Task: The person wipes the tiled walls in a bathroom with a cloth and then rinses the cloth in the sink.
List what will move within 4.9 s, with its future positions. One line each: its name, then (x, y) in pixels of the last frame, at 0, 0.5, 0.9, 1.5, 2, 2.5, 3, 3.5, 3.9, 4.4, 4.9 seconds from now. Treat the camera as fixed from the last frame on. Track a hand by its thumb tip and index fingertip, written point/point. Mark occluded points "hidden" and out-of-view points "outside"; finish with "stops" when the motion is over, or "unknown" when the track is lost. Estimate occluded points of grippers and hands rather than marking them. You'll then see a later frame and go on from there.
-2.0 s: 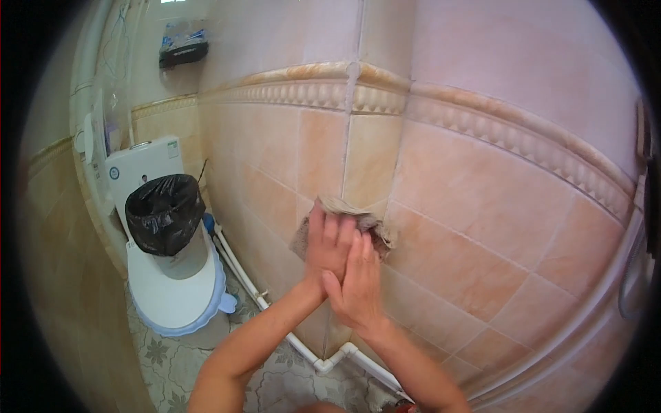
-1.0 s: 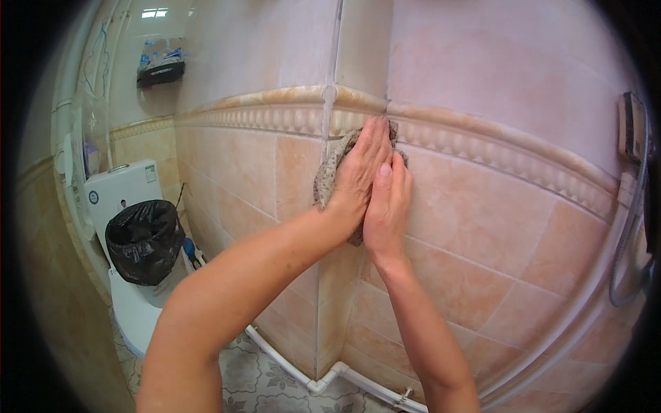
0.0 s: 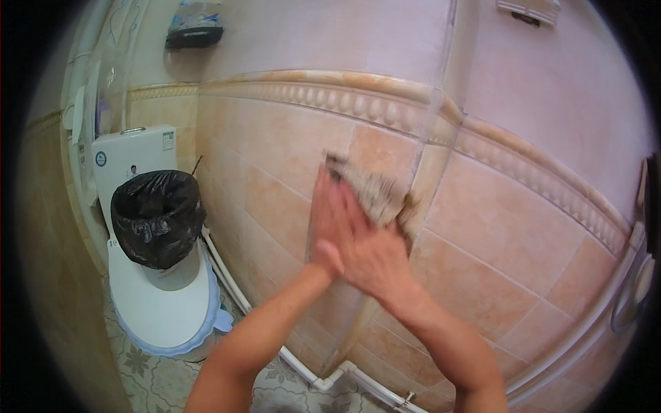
grey-brown speckled cloth: (367, 201) (384, 125) (351, 162) (320, 219) (302, 246) (299, 240) (301, 274) (292, 306) (284, 304) (286, 307) (297, 273)
left hand: (367, 203)/(348, 167) (384, 130)/(361, 93) (343, 174)/(324, 142) (325, 225)/(296, 202) unknown
right hand: (325, 247)/(338, 193) (339, 149)/(362, 91) (307, 200)/(330, 143) (300, 263)/(311, 220) (287, 283)/(303, 260) (282, 274)/(298, 254) (292, 307)/(302, 286) (287, 331)/(293, 315) (282, 327)/(283, 309) (278, 330)/(284, 314) (285, 305)/(293, 278)

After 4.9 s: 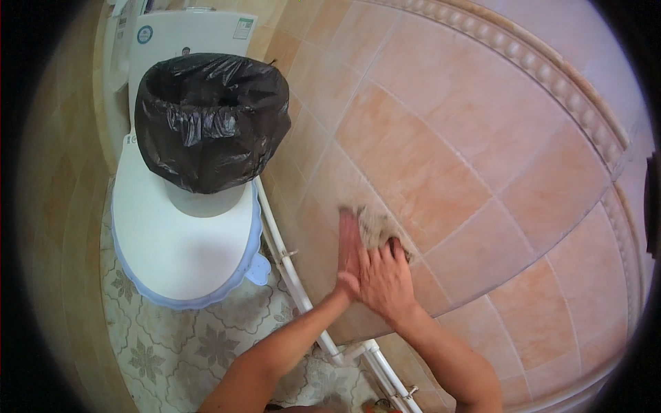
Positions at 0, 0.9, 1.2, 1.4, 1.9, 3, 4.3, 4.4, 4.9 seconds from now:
grey-brown speckled cloth: (374, 235) (422, 194) (461, 197) (459, 233) (506, 242) (501, 245) (548, 260) (541, 265) (578, 296)
right hand: (347, 270)/(366, 240) (418, 205)/(428, 168) (468, 204)/(479, 166) (470, 249)/(483, 208) (500, 262)/(533, 236) (514, 255)/(525, 231) (549, 284)/(564, 259) (539, 293)/(554, 268) (572, 305)/(596, 285)

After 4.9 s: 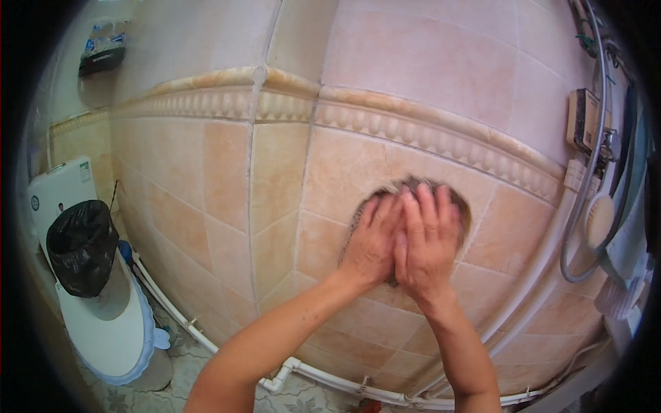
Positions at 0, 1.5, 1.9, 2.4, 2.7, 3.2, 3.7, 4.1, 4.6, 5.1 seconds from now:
grey-brown speckled cloth: (405, 219) (364, 235) (243, 118) (223, 149) (219, 208) (205, 186) (205, 221) (223, 294) (211, 289) (204, 285)
left hand: (399, 228)/(405, 195) (352, 248)/(362, 228) (239, 124)/(234, 85) (218, 150)/(207, 117) (213, 209)/(197, 181) (200, 194)/(185, 167) (198, 231)/(183, 207) (204, 293)/(209, 278) (205, 294)/(199, 281) (198, 293)/(189, 279)
right hand: (404, 232)/(413, 195) (366, 248)/(363, 222) (258, 121)/(238, 79) (235, 151)/(215, 110) (229, 208)/(202, 174) (203, 191)/(178, 164) (202, 232)/(181, 207) (221, 300)/(200, 281) (213, 297)/(199, 278) (204, 294)/(187, 276)

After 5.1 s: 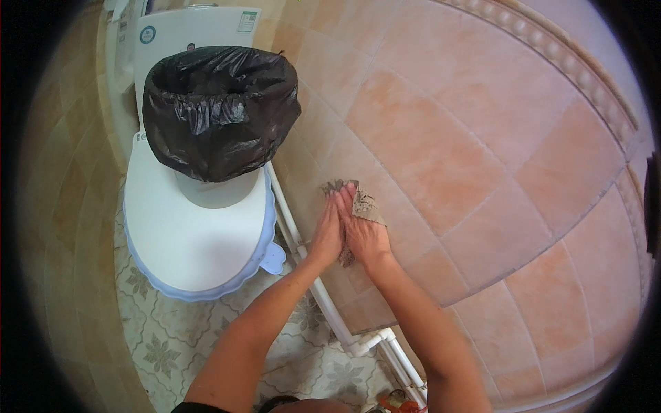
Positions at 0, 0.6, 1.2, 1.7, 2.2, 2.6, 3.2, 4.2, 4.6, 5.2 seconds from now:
grey-brown speckled cloth: (353, 214) (341, 262) (336, 290) (312, 256) (334, 309) (393, 318) (452, 274) (623, 143) (600, 168) (517, 243)
left hand: (339, 219)/(334, 197) (336, 268)/(329, 253) (328, 305)/(329, 285) (302, 274)/(309, 255) (332, 324)/(333, 307) (382, 335)/(386, 317) (434, 291)/(440, 271) (612, 164)/(627, 123) (585, 193)/(603, 149) (502, 271)/(512, 230)
right hand: (348, 225)/(340, 195) (335, 277)/(328, 255) (335, 315)/(337, 291) (313, 284)/(314, 258) (340, 338)/(340, 310) (395, 347)/(404, 325) (448, 299)/(476, 274) (628, 174)/(633, 148) (595, 193)/(605, 165) (504, 268)/(534, 236)

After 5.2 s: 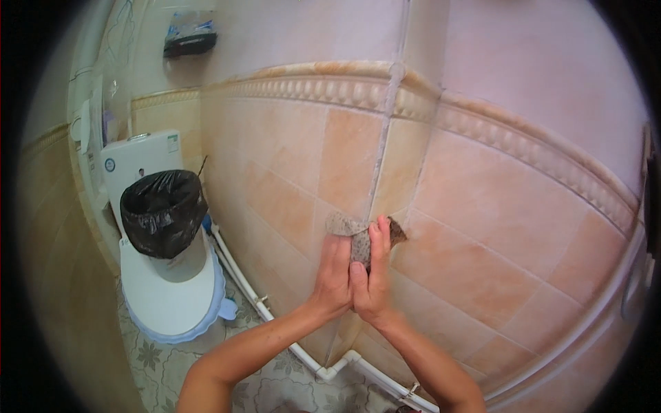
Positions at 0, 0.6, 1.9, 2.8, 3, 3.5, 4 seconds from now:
grey-brown speckled cloth: (362, 240) (339, 199) (228, 333) (211, 278) (219, 254) (214, 247) (189, 234)
waste bin with black liner: (165, 221) (165, 221) (165, 221) (165, 221) (165, 221) (165, 214) (129, 192)
left hand: (364, 266)/(352, 231) (330, 247)/(314, 226) (208, 332)/(195, 311) (152, 280)/(161, 295) (164, 277)/(166, 294) (159, 260)/(157, 267) (122, 240)/(116, 244)
right hand: (356, 263)/(374, 227) (299, 238)/(303, 183) (237, 326)/(245, 312) (231, 258)/(238, 256) (232, 235)/(241, 238) (226, 231)/(235, 234) (196, 225)/(208, 222)

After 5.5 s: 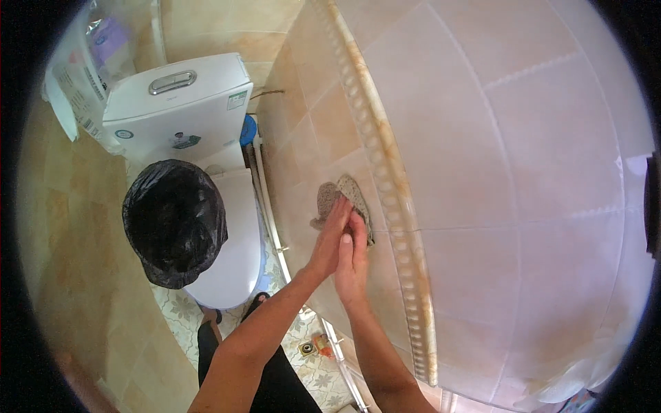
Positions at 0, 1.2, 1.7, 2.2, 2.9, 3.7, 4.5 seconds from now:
grey-brown speckled cloth: (343, 206) (376, 231) (391, 277) (430, 286) (441, 372) (495, 385) (586, 385)
left hand: (353, 237)/(349, 207) (389, 274)/(389, 251) (395, 315)/(405, 291) (427, 319)/(442, 298) (424, 365)/(443, 361) (469, 392)/(490, 385) unknown
right hand: (349, 238)/(354, 217) (355, 283)/(383, 254) (370, 324)/(402, 301) (402, 326)/(433, 307) (409, 368)/(440, 364) (466, 395)/(494, 388) (558, 402)/(588, 384)

